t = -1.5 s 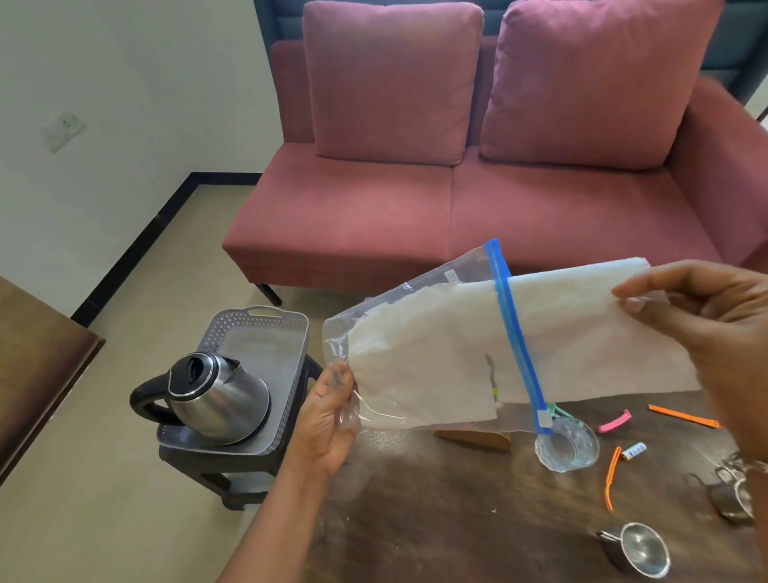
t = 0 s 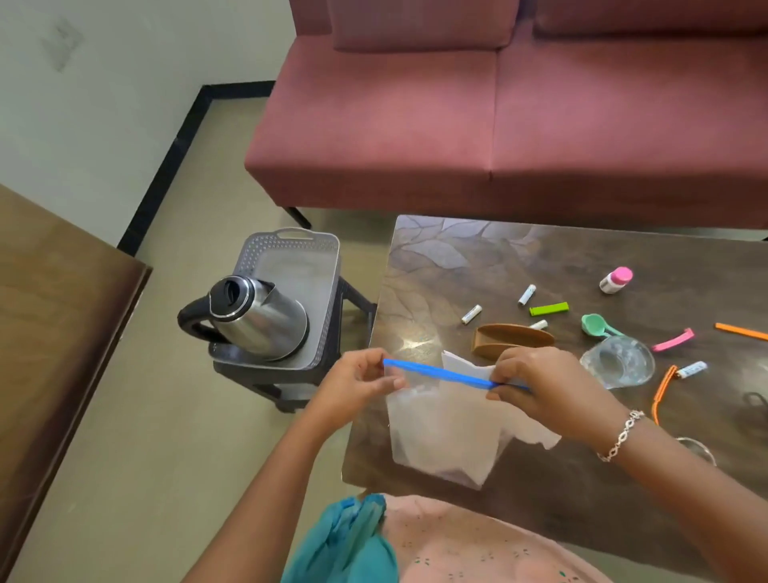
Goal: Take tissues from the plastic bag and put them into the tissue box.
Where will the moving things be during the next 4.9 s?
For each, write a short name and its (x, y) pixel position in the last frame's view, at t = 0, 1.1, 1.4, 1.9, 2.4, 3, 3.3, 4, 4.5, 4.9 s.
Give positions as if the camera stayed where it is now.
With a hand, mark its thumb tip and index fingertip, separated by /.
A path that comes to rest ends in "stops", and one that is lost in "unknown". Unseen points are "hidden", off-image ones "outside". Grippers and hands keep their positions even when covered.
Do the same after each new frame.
clear zip bag with blue seal: (442, 423) (423, 417) stops
white tissues: (518, 421) (468, 351) (469, 321) (483, 327) (498, 307) (520, 288) (593, 291) (523, 288) (507, 292) (507, 309)
left hand: (408, 387)/(398, 387) (450, 368)/(470, 345) (439, 318)/(452, 305) (434, 295)/(432, 292) (441, 302)/(442, 287) (464, 266)/(461, 267) (494, 264)/(498, 262) (453, 288)/(465, 286) (453, 315)/(447, 303) (450, 344)/(453, 301)
right hand: (480, 385)/(481, 380) (498, 331)/(484, 317) (531, 308)/(515, 275) (546, 311)/(539, 275) (567, 300)/(556, 277) (589, 300)/(568, 296) (525, 330)/(466, 375) (610, 311)/(542, 293) (559, 307)/(557, 309) (553, 313)/(564, 267)

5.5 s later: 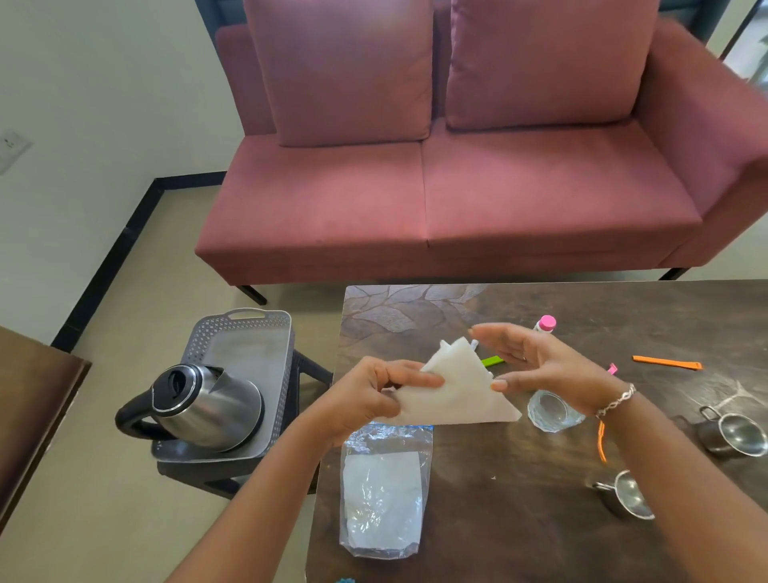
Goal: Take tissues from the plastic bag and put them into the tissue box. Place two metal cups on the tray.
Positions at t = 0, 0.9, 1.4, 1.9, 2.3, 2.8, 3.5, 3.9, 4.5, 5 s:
white tissues: (456, 391) (466, 374) (453, 392) (449, 398) (453, 395) (464, 395) stops
left hand: (389, 417)/(444, 390) (428, 379)/(445, 353) (418, 400)/(423, 370) (427, 408)/(436, 376) (431, 415)/(439, 382) (451, 432)/(449, 384) (442, 536)/(440, 489) (456, 534)/(451, 504) (560, 506)/(547, 480) (582, 478)/(580, 463)
right hand: (490, 394)/(468, 336) (499, 368)/(493, 362) (481, 378)/(477, 376) (480, 386)/(469, 383) (485, 390)/(474, 379) (525, 433)/(521, 396) (556, 545)/(556, 494) (600, 556)/(604, 513) (740, 511)/(737, 485) (734, 411)/(704, 406)

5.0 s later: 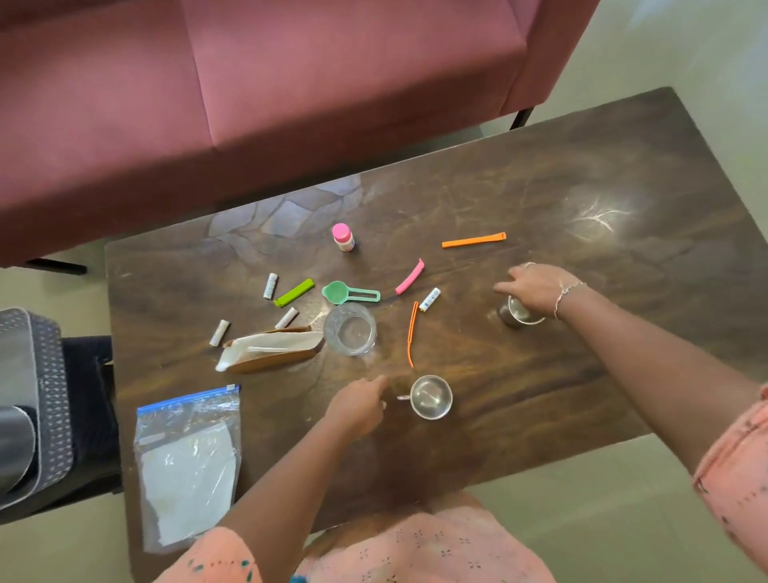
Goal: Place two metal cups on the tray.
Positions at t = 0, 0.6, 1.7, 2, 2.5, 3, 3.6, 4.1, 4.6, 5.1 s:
small steel cup: (431, 398) (432, 399) (125, 516) outside outside outside outside outside outside outside
larger steel cup: (522, 310) (537, 309) (306, 379) (150, 443) outside outside outside outside outside outside
left hand: (380, 400)/(385, 381) (402, 403)/(403, 405) (147, 541)/(148, 561) outside outside outside outside outside outside outside
right hand: (518, 288)/(498, 285) (556, 287)/(551, 293) (309, 433)/(293, 452) (156, 500)/(136, 522) outside outside outside outside outside (2, 391)/outside

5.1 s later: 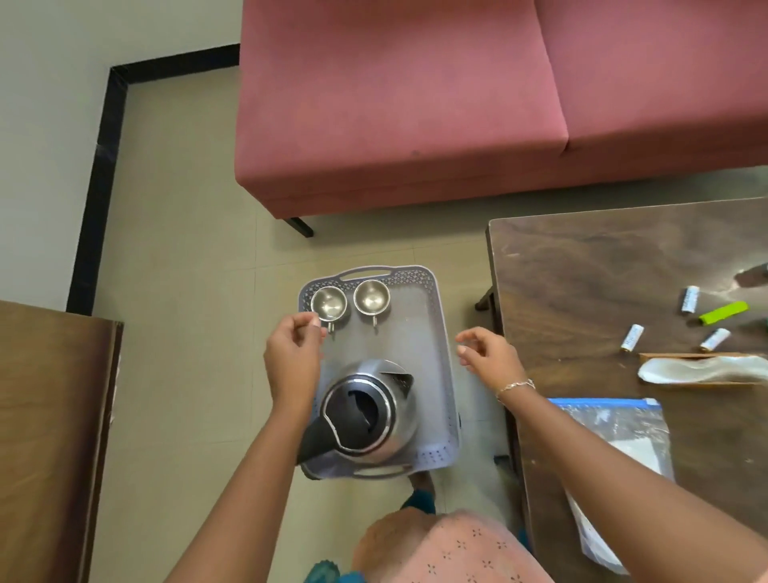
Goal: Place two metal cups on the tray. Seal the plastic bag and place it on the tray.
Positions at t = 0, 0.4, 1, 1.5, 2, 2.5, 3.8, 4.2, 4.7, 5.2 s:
clear zip bag with blue seal: (624, 463) (624, 463) (612, 479) (673, 488) outside outside outside outside outside outside
left hand: (321, 319)/(328, 320) (556, 390)/(569, 398) (611, 453)/(610, 460) (704, 452)/(689, 448) outside outside outside outside outside outside
right hand: (467, 353)/(461, 348) (637, 430)/(630, 424) (655, 447)/(660, 448) (689, 454)/(712, 460) outside outside outside outside outside outside

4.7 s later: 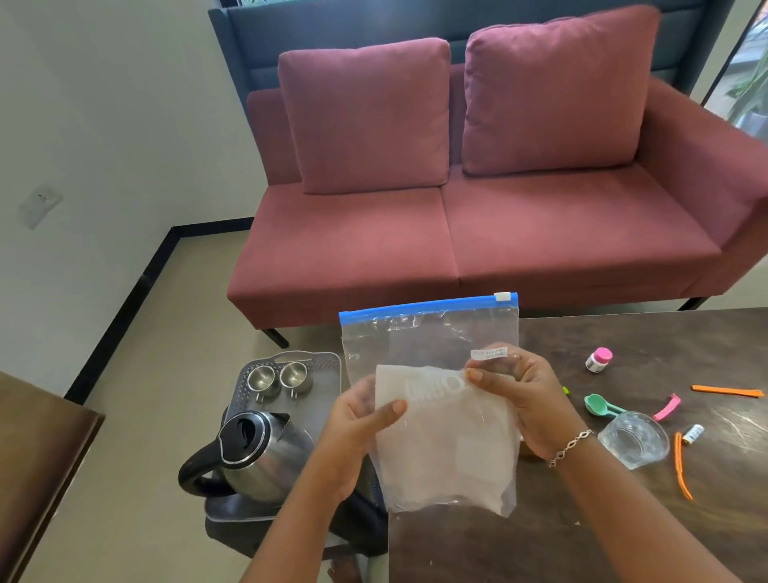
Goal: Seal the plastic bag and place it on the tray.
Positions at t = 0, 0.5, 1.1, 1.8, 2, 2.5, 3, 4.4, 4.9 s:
clear zip bag with blue seal: (437, 406) (436, 405) (437, 413) (452, 406) (448, 408) (443, 405) (420, 423) (277, 385) (280, 408)
left hand: (416, 405)/(411, 377) (405, 388)/(405, 374) (376, 356)/(368, 356) (416, 418)/(408, 359) (401, 407)/(400, 363) (391, 387)/(394, 389) (381, 384)/(377, 388) (201, 344)/(235, 357) (232, 393)/(238, 395)
right hand: (468, 385)/(468, 369) (481, 363)/(472, 358) (483, 367)/(507, 343) (489, 371)/(476, 352) (480, 394)/(478, 349) (485, 380)/(482, 377) (435, 416)/(417, 370) (275, 369)/(275, 367) (286, 372)/(291, 379)

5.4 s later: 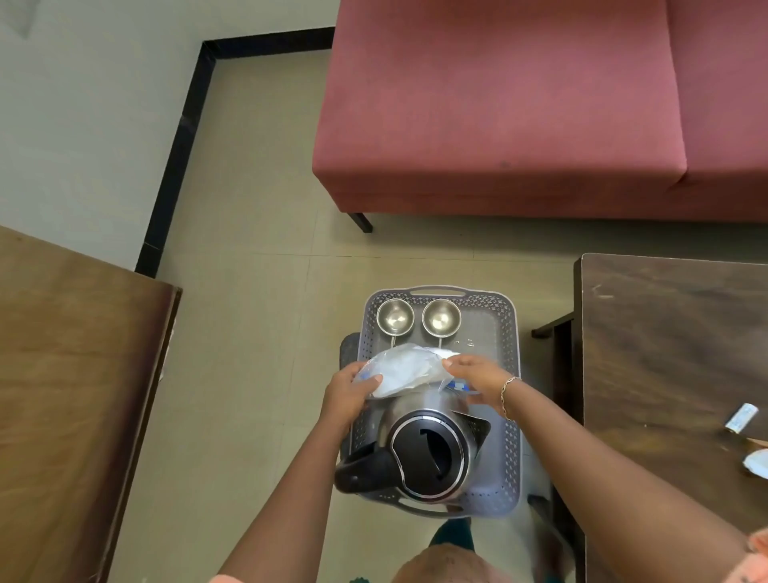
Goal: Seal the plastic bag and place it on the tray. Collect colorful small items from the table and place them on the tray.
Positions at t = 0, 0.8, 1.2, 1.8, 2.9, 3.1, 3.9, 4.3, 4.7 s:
clear zip bag with blue seal: (412, 370) (437, 364) (417, 363) stops
left hand: (378, 379)/(374, 365) (431, 370)/(417, 340) (619, 489)/(572, 416) outside outside outside outside outside outside
right hand: (445, 360)/(444, 367) (503, 364)/(505, 339) (653, 476)/(653, 424) outside outside outside outside outside outside

